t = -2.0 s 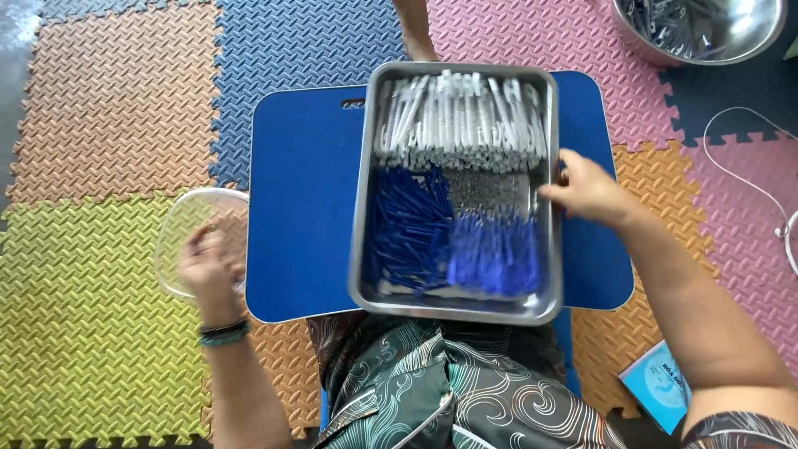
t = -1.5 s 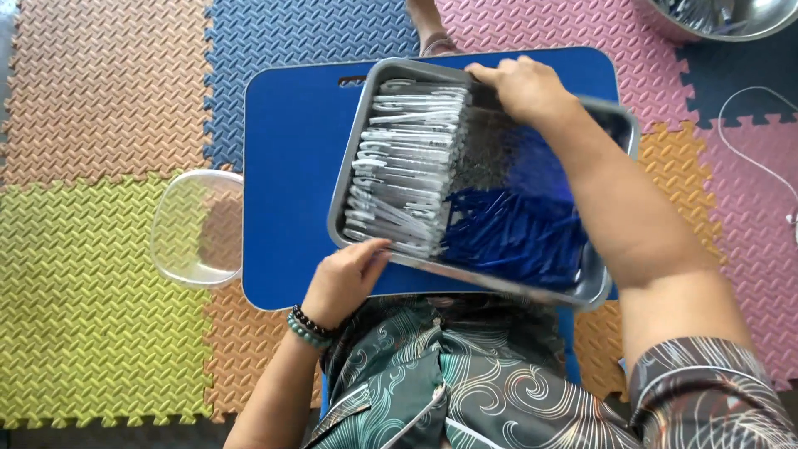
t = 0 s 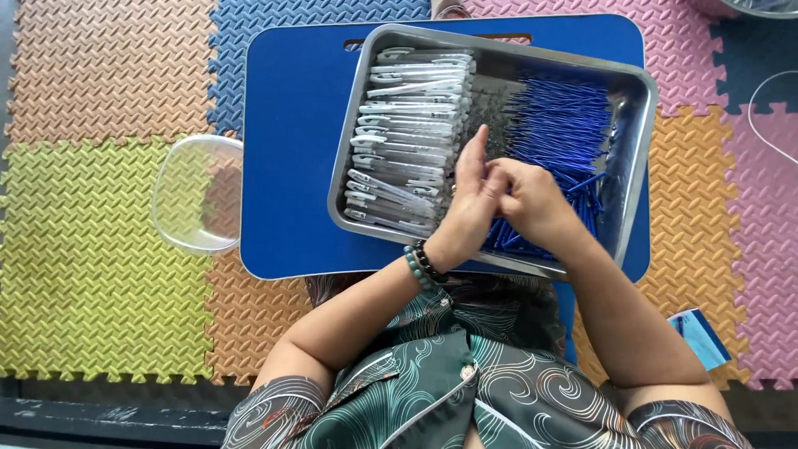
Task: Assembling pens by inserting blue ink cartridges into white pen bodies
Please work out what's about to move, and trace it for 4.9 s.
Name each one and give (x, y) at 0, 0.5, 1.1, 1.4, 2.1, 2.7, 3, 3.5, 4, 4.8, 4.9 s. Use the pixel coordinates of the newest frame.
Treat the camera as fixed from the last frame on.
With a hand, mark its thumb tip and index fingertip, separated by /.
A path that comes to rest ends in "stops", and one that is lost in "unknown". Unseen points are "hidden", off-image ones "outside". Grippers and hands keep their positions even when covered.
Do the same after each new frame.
steel tray of pen parts: (491, 150) (494, 160) (479, 151) (447, 143) (442, 154) stops
white pen body: hidden hidden hidden hidden (402, 190) (409, 189) (405, 187) (404, 184) (424, 198) (412, 195) (389, 185)
thin blue ink cartridge: hidden hidden hidden hidden hidden hidden hidden (491, 164) (479, 134) hidden hidden
left hand: (505, 172)/(485, 126) (359, 183)/(378, 171) (351, 191)/(351, 183) (321, 211)/(320, 201) (410, 185)/(400, 172) (421, 192)/(416, 174) (410, 191)/(412, 167) (407, 192)/(409, 161) (428, 209)/(431, 173) (414, 191)/(413, 160) (385, 182)/(384, 153)
right hand: (487, 195)/(478, 201) (518, 163)/(519, 164) (619, 72)/(618, 68) (568, 45)/(570, 46) (422, 157)/(424, 133) (415, 181)/(419, 175) (459, 146)/(439, 127) (486, 153)/(464, 135) (460, 157)/(458, 138) (468, 146)/(467, 130) (470, 170)/(471, 164)

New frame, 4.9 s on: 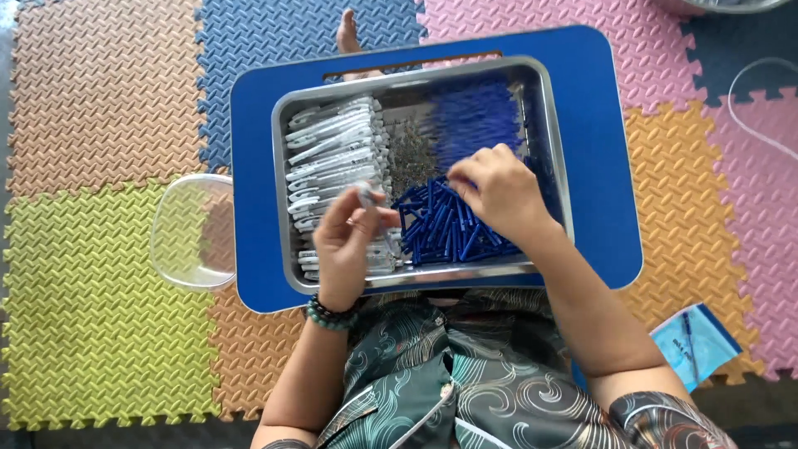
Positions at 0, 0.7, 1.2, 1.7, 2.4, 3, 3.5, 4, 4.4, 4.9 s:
white pen body: (373, 210) (409, 228) (417, 225) (420, 231) (411, 216) (410, 216) (408, 211) (406, 214) (406, 217) (379, 232)
blue pen plunger: hidden (436, 183) (442, 167) (437, 169) (427, 181) (423, 186) (419, 181) (415, 182) (418, 183) hidden
left hand: (368, 207)/(364, 179) (407, 231)/(404, 195) (420, 230)/(422, 191) (421, 240)/(424, 206) (404, 223)/(409, 198) (402, 224)/(397, 193) (401, 224)/(392, 190) (398, 222)/(399, 195) (401, 223)/(403, 198) (377, 228)/(371, 196)
right hand: (454, 183)/(454, 178) (444, 187)/(440, 180) (446, 162)/(450, 140) (444, 158)/(437, 148) (430, 172)/(431, 170) (427, 181)/(425, 184) (425, 173)/(425, 182) (422, 175)/(416, 179) (425, 180)/(419, 173) (427, 175)/(426, 166)

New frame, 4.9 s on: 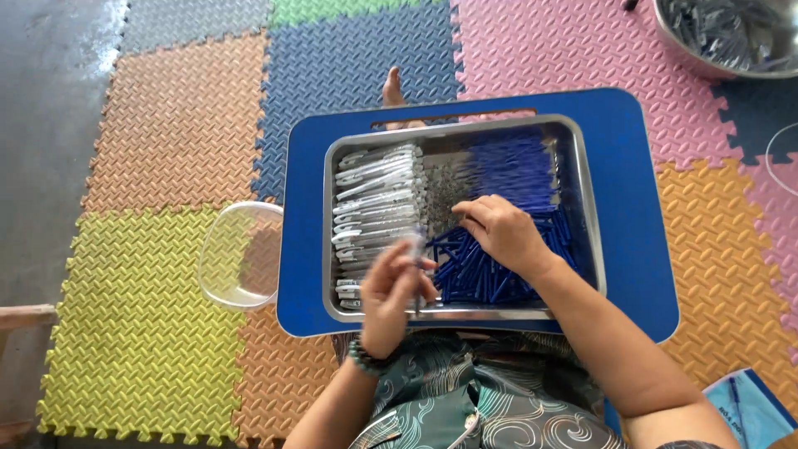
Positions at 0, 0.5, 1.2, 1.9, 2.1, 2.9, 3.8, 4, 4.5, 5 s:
white pen body: (416, 268) (212, 254) (269, 277) stops
white pen body: hidden hidden hidden (369, 229) (398, 264) (442, 258) (445, 270) (449, 268) (452, 265) (453, 262)
left hand: (412, 265)/(409, 236) (218, 254)/(199, 249) (234, 271)/(233, 262) (344, 247)/(336, 240) (404, 264)/(394, 257) (442, 263)/(443, 244) (441, 266)/(446, 240) (446, 267)/(449, 240) (454, 269)/(449, 237) (457, 272)/(452, 240)
right hand: (460, 220)/(460, 211) (469, 225)/(463, 219) (460, 217)/(454, 215) (458, 214)/(455, 209) (459, 212)/(458, 206) (448, 252)/(446, 239) (505, 207)/(508, 202) (507, 207)/(516, 205) stops

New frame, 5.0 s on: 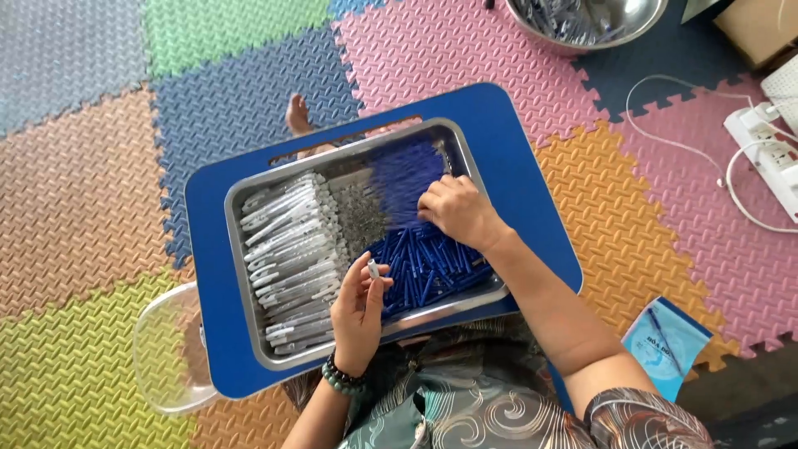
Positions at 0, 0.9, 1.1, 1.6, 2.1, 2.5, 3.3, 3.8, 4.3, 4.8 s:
thin blue ink cartridge: hidden (425, 208) (435, 201) (388, 239) (376, 244) hidden hidden hidden hidden hidden
blue pen plunger: hidden hidden hidden hidden hidden hidden (372, 237) (380, 261) (374, 255) (368, 249)
left hand: (382, 284)/(369, 255) (367, 284)/(355, 256) (362, 285)/(353, 254) (375, 284)/(376, 256) (375, 283)/(375, 255) (357, 282)/(337, 251) (373, 279)/(368, 251) (377, 281)/(374, 251) (385, 285)/(378, 255) (373, 277)/(374, 252)
right hand: (422, 211)/(426, 206) (430, 211)/(433, 202) (437, 193)/(439, 191) (387, 242)/(380, 214) (378, 248)/(368, 210) (399, 228)/(398, 232) (377, 246)/(366, 216) (393, 256)/(385, 254) (393, 265)/(378, 256) (373, 244)/(358, 235)

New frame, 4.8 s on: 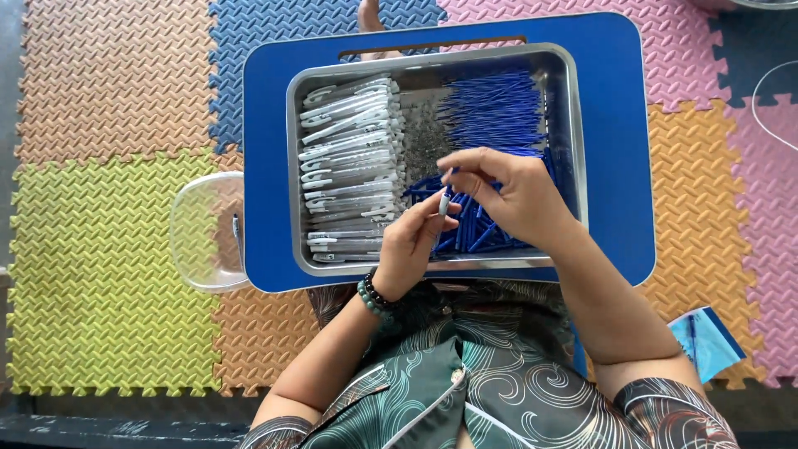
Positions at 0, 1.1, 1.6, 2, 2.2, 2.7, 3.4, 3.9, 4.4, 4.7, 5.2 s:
white pen body: (443, 210) (452, 191) (451, 193) (453, 195) (452, 193) (405, 190) (310, 222) (245, 244) stops
white pen body: hidden hidden hidden hidden hidden hidden hidden hidden (353, 202) (345, 184) (423, 216)
blue pen plunger: (449, 183) (467, 154) hidden hidden hidden hidden hidden hidden hidden hidden hidden
left hand: (438, 216)/(446, 189) (442, 215)/(446, 192) (441, 215)/(445, 194) (444, 218)/(445, 196) (443, 217)/(446, 197) (400, 216)/(402, 191) (258, 206)/(253, 187) (332, 206)/(331, 191) (329, 211)/(328, 201) (330, 206)/(324, 194) (408, 218)/(380, 192)
right hand: (456, 179)/(443, 166) (472, 145)/(472, 139) (469, 155)/(465, 149) (468, 158)/(468, 154) (467, 157)/(465, 153) (469, 143)/(465, 123) (439, 149)/(446, 151) (477, 146)/(471, 133) (446, 253)/(436, 245) (440, 260)/(433, 250) (472, 249)/(477, 245)

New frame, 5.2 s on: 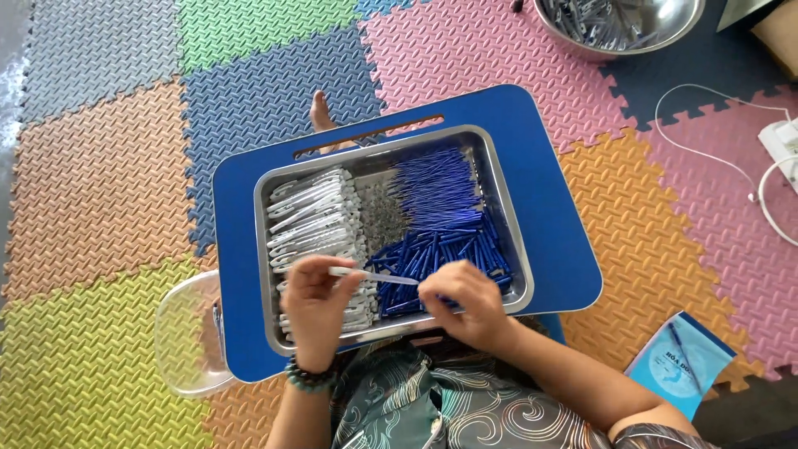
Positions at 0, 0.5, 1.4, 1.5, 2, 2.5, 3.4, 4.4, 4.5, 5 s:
white pen body: (373, 276) (389, 283) (408, 282) (408, 282) (412, 281) (399, 279) (410, 280) (399, 283) (400, 284) (407, 281)
left hand: (363, 280)/(331, 261) (396, 291)/(387, 272) (407, 289)/(405, 272) (407, 290)/(406, 272) (420, 293)/(408, 270) (393, 279)/(390, 253) (402, 284)/(406, 262) (394, 281)/(392, 256) (395, 281)/(395, 256) (401, 282)/(405, 261)
right hand: (422, 298)/(424, 293) (392, 282)/(390, 271) (410, 271)/(408, 263) (409, 270)/(406, 263) (412, 268)/(407, 268) (461, 223)/(461, 219) (457, 201)/(459, 214) (416, 244)/(414, 243) (418, 246)/(414, 240) (423, 248)/(422, 245)

